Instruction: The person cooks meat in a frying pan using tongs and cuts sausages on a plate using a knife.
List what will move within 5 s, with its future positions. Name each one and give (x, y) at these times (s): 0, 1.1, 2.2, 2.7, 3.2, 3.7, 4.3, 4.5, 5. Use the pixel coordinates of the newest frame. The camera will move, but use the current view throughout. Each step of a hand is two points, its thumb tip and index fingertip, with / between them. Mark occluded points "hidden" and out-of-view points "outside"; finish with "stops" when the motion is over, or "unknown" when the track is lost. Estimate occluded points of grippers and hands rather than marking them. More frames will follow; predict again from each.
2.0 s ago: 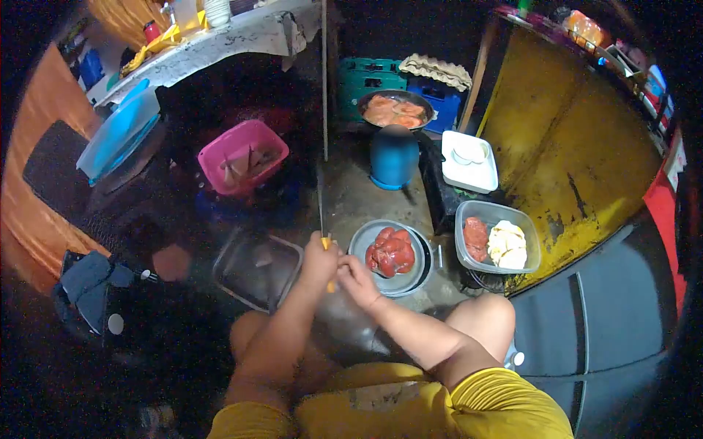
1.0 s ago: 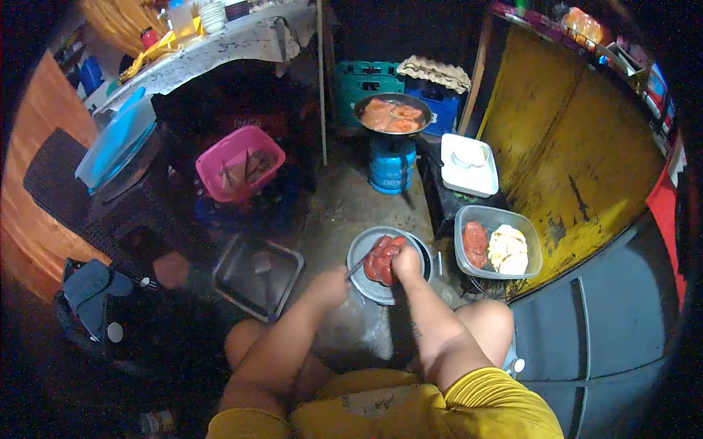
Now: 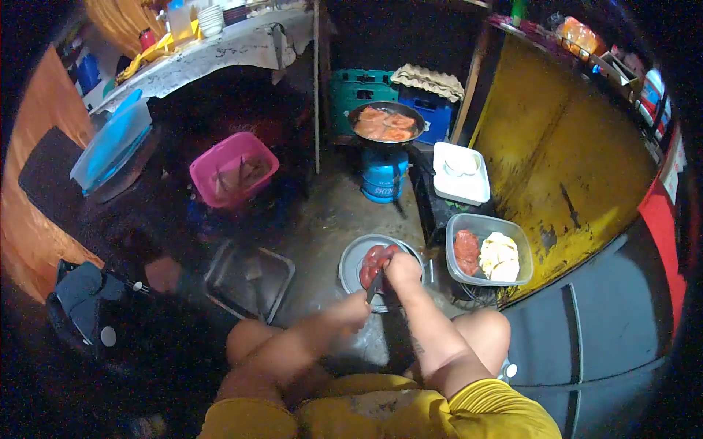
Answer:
yellow-handled knife: (369, 295) (373, 250) (329, 247) (346, 258) (331, 277) (318, 272) (350, 286) (362, 300) (373, 284)
bunch of linked red sausages: (378, 266) (382, 282) (386, 274) (376, 272) (377, 273) (377, 274) (385, 265) stops
clear plastic sausage wrapper: (379, 266) (382, 280) (389, 278) (371, 275) (372, 276) (374, 277) (377, 281) hidden hidden
left hand: (372, 305)/(367, 303) (377, 262)/(370, 254) (331, 256)/(326, 248) (349, 270)/(340, 261) (336, 286)/(327, 272) (328, 285)/(311, 266) (351, 298)/(350, 300) (363, 310)/(362, 312) (376, 292)/(381, 289)
right hand: (387, 262)/(394, 262) (381, 268)/(379, 272) (419, 274)/(425, 275) (379, 265)/(387, 256) (381, 261)/(384, 249) (386, 257)/(384, 247) (402, 240)/(407, 223) (396, 241)/(402, 225) (399, 252)/(410, 239)

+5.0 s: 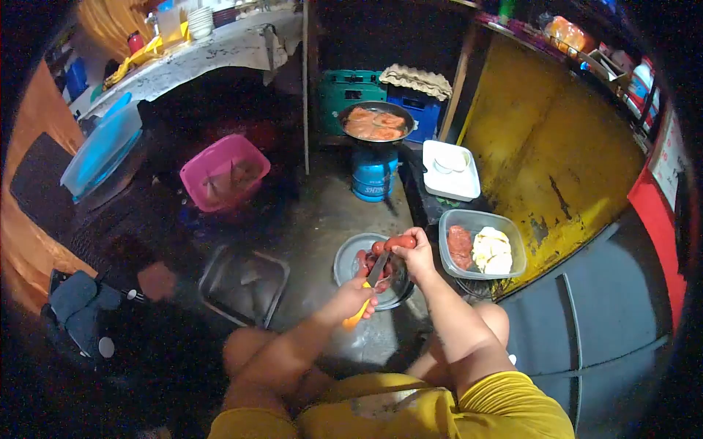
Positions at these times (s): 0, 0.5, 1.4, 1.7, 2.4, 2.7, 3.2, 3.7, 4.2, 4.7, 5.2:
yellow-handled knife: (370, 282) (375, 288) (345, 266) (341, 274) (358, 296) (364, 289) (373, 282) (372, 278) (369, 259) (306, 226) (203, 228)
bunch of linked red sausages: (379, 261) (377, 266) (374, 266) (373, 270) (361, 267) stops
pair of red sausages: hidden hidden hidden hidden (390, 253) (396, 259) (397, 255) (403, 261) (399, 273) (381, 258) (286, 216)
left hand: (374, 290)/(379, 286) (374, 301)/(376, 290) (347, 276)/(341, 265) (341, 286)/(337, 278) (362, 308)/(362, 309) (369, 296)/(373, 295) (377, 288)/(380, 292) (377, 280)/(377, 285) (374, 264)/(375, 266) (314, 227)/(315, 228) (212, 225)/(214, 225)
right hand: (394, 249)/(404, 236) (390, 274)/(379, 253) (362, 295)/(367, 285) (368, 281)/(365, 280) (389, 237)/(381, 240) (401, 246)/(389, 245) (398, 240)/(388, 241) (411, 252)/(397, 250) (406, 264)/(390, 264) (384, 261)/(369, 243) (276, 198)/(274, 200)

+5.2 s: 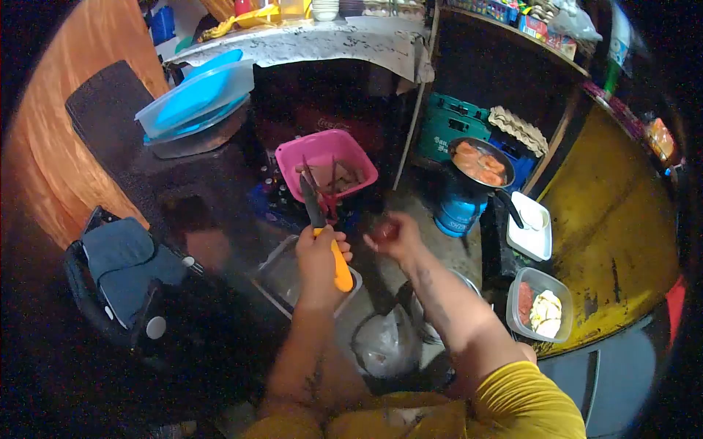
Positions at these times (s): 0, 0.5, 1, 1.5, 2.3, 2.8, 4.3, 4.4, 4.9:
yellow-handled knife: (319, 226) (330, 226) (388, 254) (448, 297) (418, 318) (434, 325) (442, 321) (444, 320) (449, 324)
bunch of linked red sausages: (461, 307) (461, 307) (461, 307) (475, 308) (473, 311) (477, 322) (475, 315) stops
pair of red sausages: (386, 232) (361, 195) (335, 159) stops
left hand: (331, 226)/(332, 227) (340, 228)/(340, 231) (401, 259)/(394, 250) (452, 305)/(447, 295) (415, 328)/(413, 322) (436, 337)/(433, 337) (432, 331)/(435, 322) (433, 333)/(435, 324) (442, 338)/(445, 327)
right hand: (389, 214)/(384, 215) (391, 234)/(388, 233) (487, 285)/(486, 287) (440, 312)/(445, 292) (465, 295)/(464, 284) (469, 304)/(475, 280) (460, 294)/(470, 279) (460, 290)/(471, 278) (459, 281)/(472, 271)

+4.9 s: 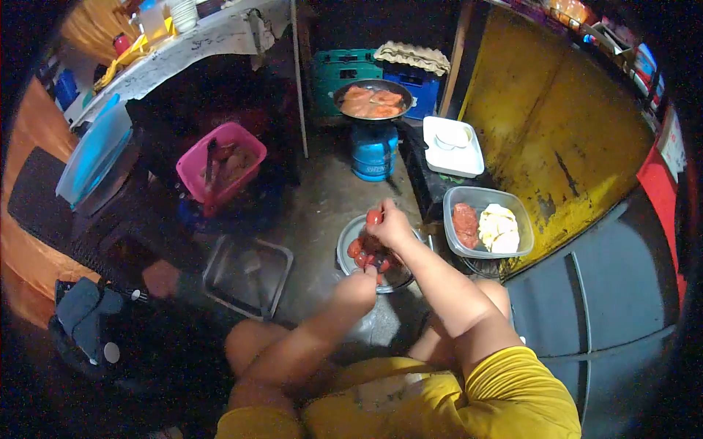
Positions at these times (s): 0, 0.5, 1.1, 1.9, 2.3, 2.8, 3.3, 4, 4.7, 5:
yellow-handled knife: (370, 271) (338, 260) (345, 280) (356, 275) (356, 272) (369, 255) (330, 231) (316, 268) (327, 274) (334, 270)
bunch of linked red sausages: (372, 251) (378, 253) (375, 252) (385, 242) (383, 244) (375, 247) (371, 251) (368, 251) (377, 240) (377, 238)
left hand: (367, 288)/(368, 276) (338, 282)/(337, 278) (334, 294)/(336, 291) (357, 289)/(355, 289) (357, 284)/(356, 285) (375, 261)/(375, 261) (337, 236)/(333, 233) (314, 274)/(314, 272) (329, 289)/(324, 288) (340, 283)/(337, 283)
right hand: (368, 225)/(381, 210) (378, 232)/(394, 223) (389, 272)/(390, 268) (404, 217)/(391, 221) (397, 221)/(384, 228) (381, 244)/(369, 246) (368, 270)/(371, 254) (363, 264)/(369, 255) (386, 213)/(373, 214) (389, 208)/(375, 210)

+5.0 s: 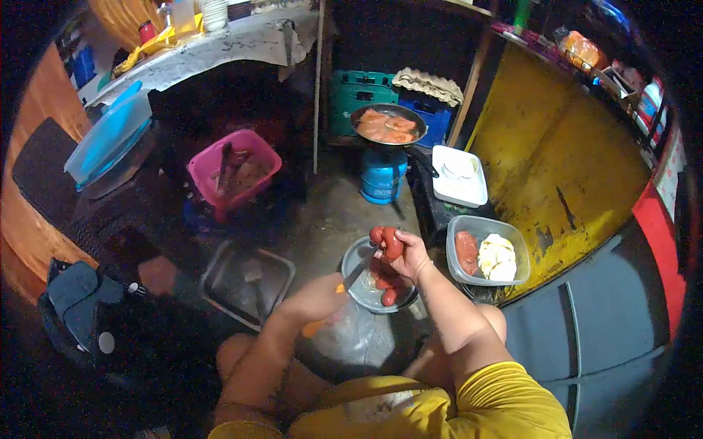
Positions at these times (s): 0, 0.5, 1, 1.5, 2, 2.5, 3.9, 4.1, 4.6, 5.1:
yellow-handled knife: (345, 285) (350, 277) (364, 262) (379, 261) (376, 260) (351, 240) (330, 257) stops
bunch of linked red sausages: (388, 258) (383, 257) (382, 249) (397, 246) (390, 251) (385, 267) (379, 276) stops
left hand: (349, 297)/(346, 298) (352, 288)/(351, 287) (368, 270)/(364, 262) (384, 271)/(385, 265) (381, 267)/(379, 268) (358, 246)/(353, 244) (335, 263)/(328, 256) stops
right hand: (399, 231)/(385, 231) (394, 237)/(379, 236) (400, 232)/(382, 232) (424, 223)/(385, 225) (398, 231)/(386, 234) (363, 287)/(372, 285) (403, 253)/(404, 251) (396, 260)/(395, 255) (403, 248)/(404, 249) (392, 236)/(391, 239)

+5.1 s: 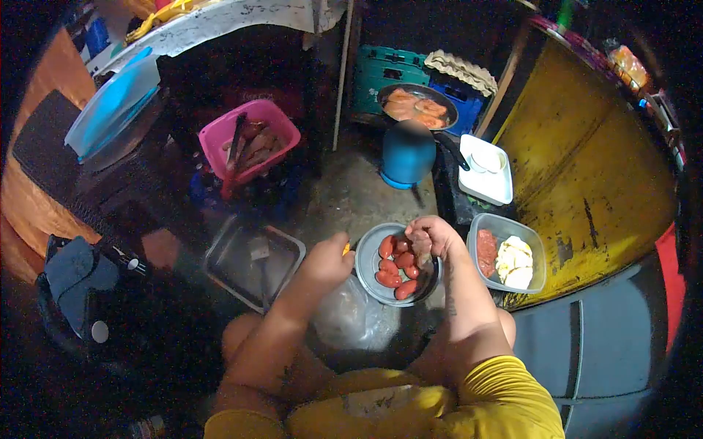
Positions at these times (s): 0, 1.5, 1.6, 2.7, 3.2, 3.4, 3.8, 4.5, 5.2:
yellow-handled knife: (348, 246) (355, 288) (352, 288) (346, 268) (378, 283) (383, 274) (392, 260) (358, 275) (377, 278)
left hand: (351, 252)/(342, 246) (341, 300)/(344, 287) (337, 299)/(341, 288) (349, 283)/(337, 274) (380, 296)/(377, 294) (388, 283)/(387, 280) (397, 267)/(396, 263) (355, 295)/(352, 284) (385, 287)/(382, 287)
right hand: (414, 229)/(412, 232) (423, 248)/(424, 235) (425, 247)/(423, 232) (404, 253)/(412, 244) (416, 238)/(414, 229) (414, 242)/(412, 233) (411, 270)/(408, 259) (403, 274)/(410, 258) (409, 250)/(416, 236)

